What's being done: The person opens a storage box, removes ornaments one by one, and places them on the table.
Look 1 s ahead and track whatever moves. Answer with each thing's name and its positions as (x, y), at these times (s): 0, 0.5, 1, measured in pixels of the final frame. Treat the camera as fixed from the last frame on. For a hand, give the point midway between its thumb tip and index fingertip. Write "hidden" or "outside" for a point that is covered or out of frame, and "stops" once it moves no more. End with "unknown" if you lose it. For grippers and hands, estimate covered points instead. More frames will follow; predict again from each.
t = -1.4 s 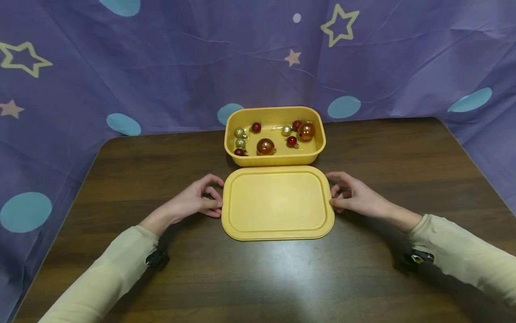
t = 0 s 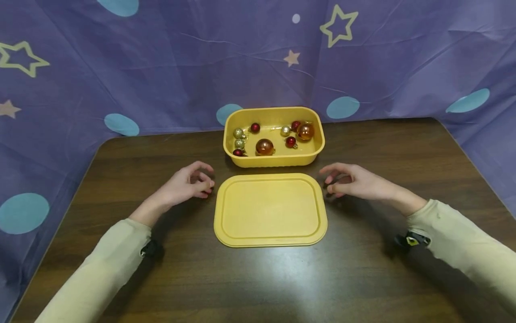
left hand: (207, 177) (220, 146) (230, 133)
right hand: (319, 182) (318, 156) (311, 144)

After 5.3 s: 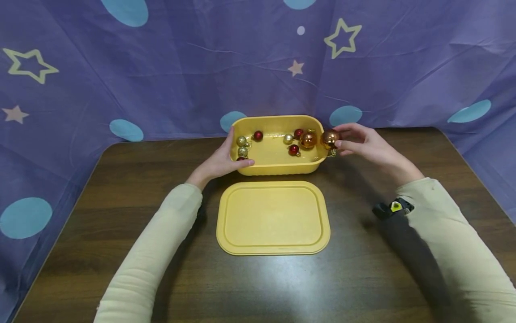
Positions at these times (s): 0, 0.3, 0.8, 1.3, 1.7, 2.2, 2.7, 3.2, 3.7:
large orange ball ornament: (331, 139) (341, 145) (335, 158) (331, 161) stops
right hand: (329, 137) (339, 144) (332, 154) (331, 155) (338, 152) (327, 139) (308, 138) (289, 139) (284, 139)

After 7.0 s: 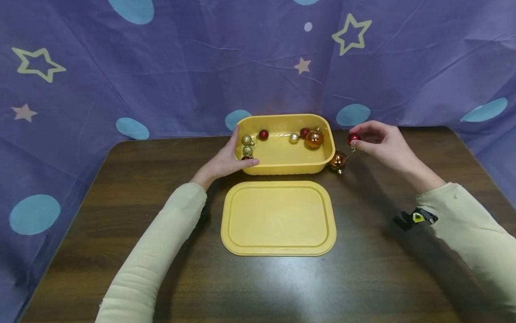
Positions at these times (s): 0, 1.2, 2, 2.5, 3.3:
small red ball ornament: (354, 139) (353, 161) stops
right hand: (345, 138) (346, 160) (351, 151) (333, 144) (313, 137)

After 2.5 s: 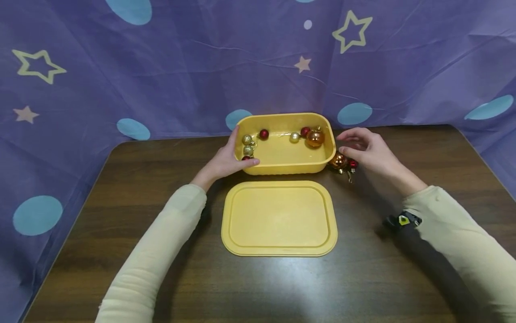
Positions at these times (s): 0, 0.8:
right hand: (334, 144) (313, 136)

